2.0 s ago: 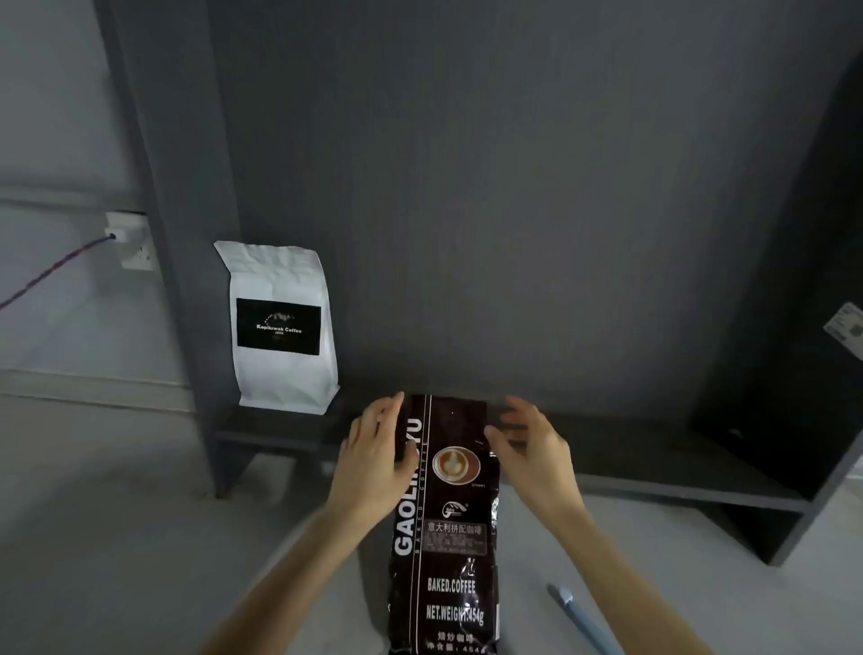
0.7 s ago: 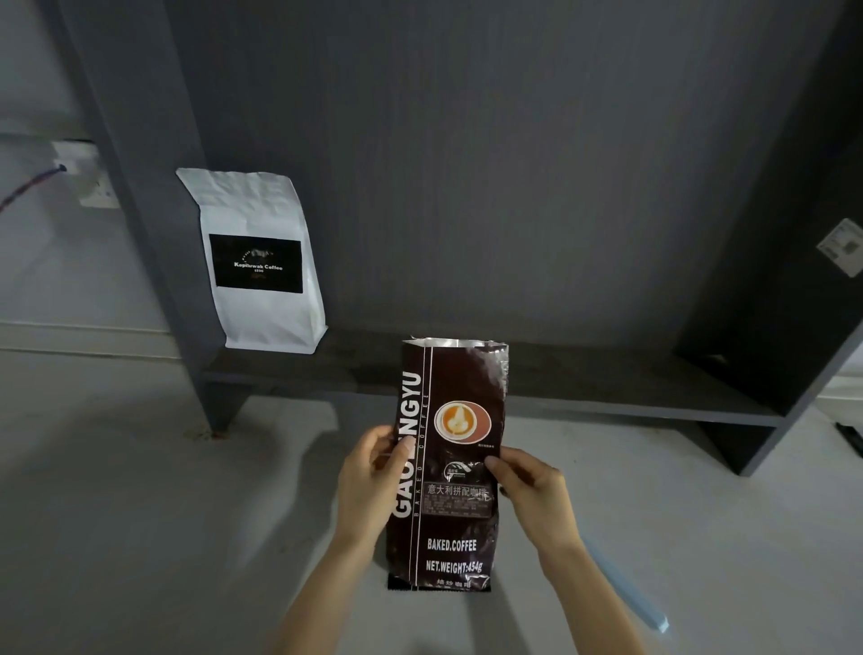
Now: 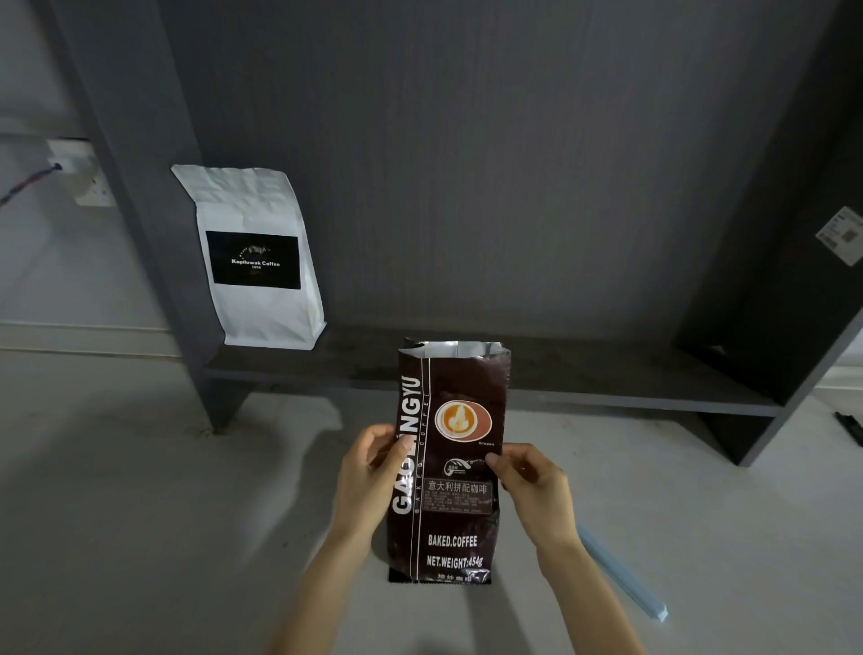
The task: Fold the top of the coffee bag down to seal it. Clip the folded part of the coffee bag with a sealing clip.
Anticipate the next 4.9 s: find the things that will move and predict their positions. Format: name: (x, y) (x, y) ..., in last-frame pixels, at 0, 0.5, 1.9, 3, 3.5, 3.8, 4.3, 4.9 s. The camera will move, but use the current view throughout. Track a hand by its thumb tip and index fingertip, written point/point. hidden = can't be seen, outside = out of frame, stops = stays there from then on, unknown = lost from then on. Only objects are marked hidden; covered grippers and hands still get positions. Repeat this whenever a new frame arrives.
dark brown coffee bag: (448, 473) (447, 473) (448, 497) stops
light blue sealing clip: (619, 571) (619, 571) (619, 571) (594, 538) (594, 549) (567, 473) (482, 438) (473, 457)
left hand: (413, 437)/(408, 431) (412, 444)/(411, 440) (413, 440)/(413, 395) (414, 433)/(419, 425) (415, 436)/(422, 429) (412, 430)/(399, 392) (415, 433)/(412, 409) (410, 430)/(416, 426)
right hand: (488, 455)/(490, 456) (496, 423)/(490, 415) (495, 441)/(497, 412) (584, 545)/(573, 515) (579, 542)/(567, 516) (555, 475)/(550, 450) (473, 444)/(458, 415) (462, 461)/(445, 430)

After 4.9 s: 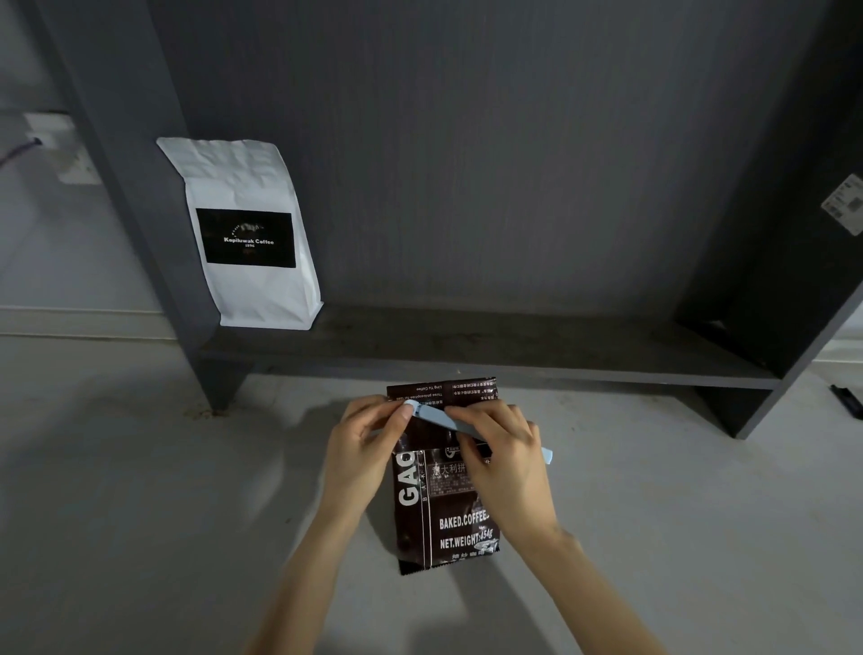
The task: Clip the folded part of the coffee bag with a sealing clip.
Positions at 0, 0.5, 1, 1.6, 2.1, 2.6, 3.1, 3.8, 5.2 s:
light blue sealing clip: (475, 431) (476, 433) (473, 429) (470, 434) (516, 378) (457, 402) (446, 406) (447, 405) (443, 412)
left hand: (410, 408)/(416, 403) (412, 402)/(418, 405) (405, 398)/(409, 398) (400, 396)/(406, 396) (406, 411)/(400, 369) (405, 422)/(398, 389) (405, 427)/(401, 411) (403, 423)/(403, 410) (404, 403)/(408, 397)
right hand: (463, 437)/(445, 406) (463, 435)/(447, 411) (457, 437)/(448, 409) (506, 462)/(500, 446) (554, 409)/(551, 390) (497, 408)/(497, 377) (499, 402)/(493, 395) (495, 398)/(493, 387) (498, 404)/(500, 398)

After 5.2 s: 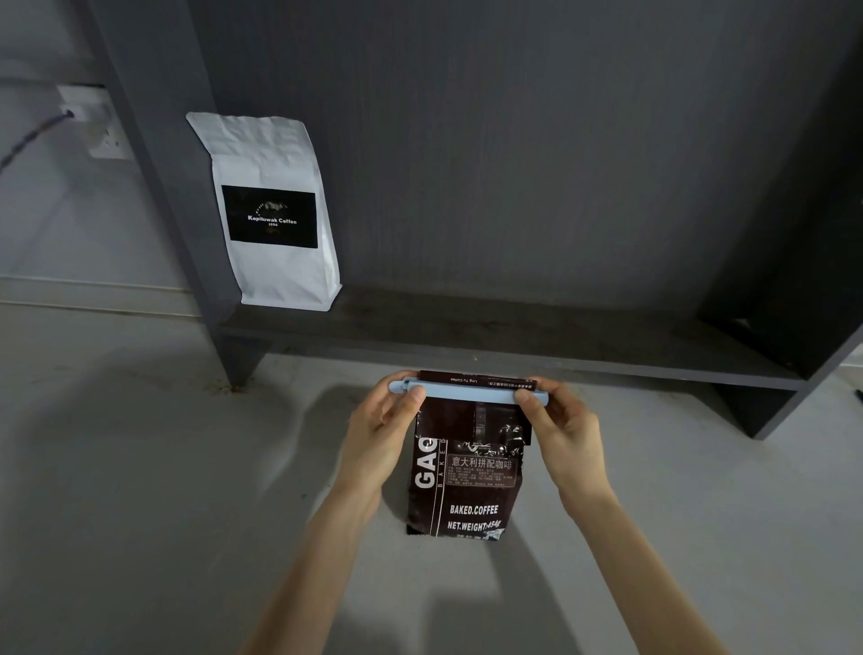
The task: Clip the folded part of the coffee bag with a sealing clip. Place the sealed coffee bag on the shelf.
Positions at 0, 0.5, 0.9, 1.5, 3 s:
dark brown coffee bag: (467, 458) (467, 459) (466, 454) (464, 451) (389, 247)
light blue sealing clip: (468, 393) (468, 393) (465, 385) (463, 380) (387, 189)
left hand: (424, 385)/(428, 379) (420, 389)/(425, 376) (435, 434)/(435, 400) (443, 487)/(436, 453) (363, 266)/(357, 254)
right hand: (518, 390)/(521, 384) (516, 391)/(519, 376) (504, 431)/(511, 397) (488, 485)/(500, 443) (407, 272)/(422, 245)

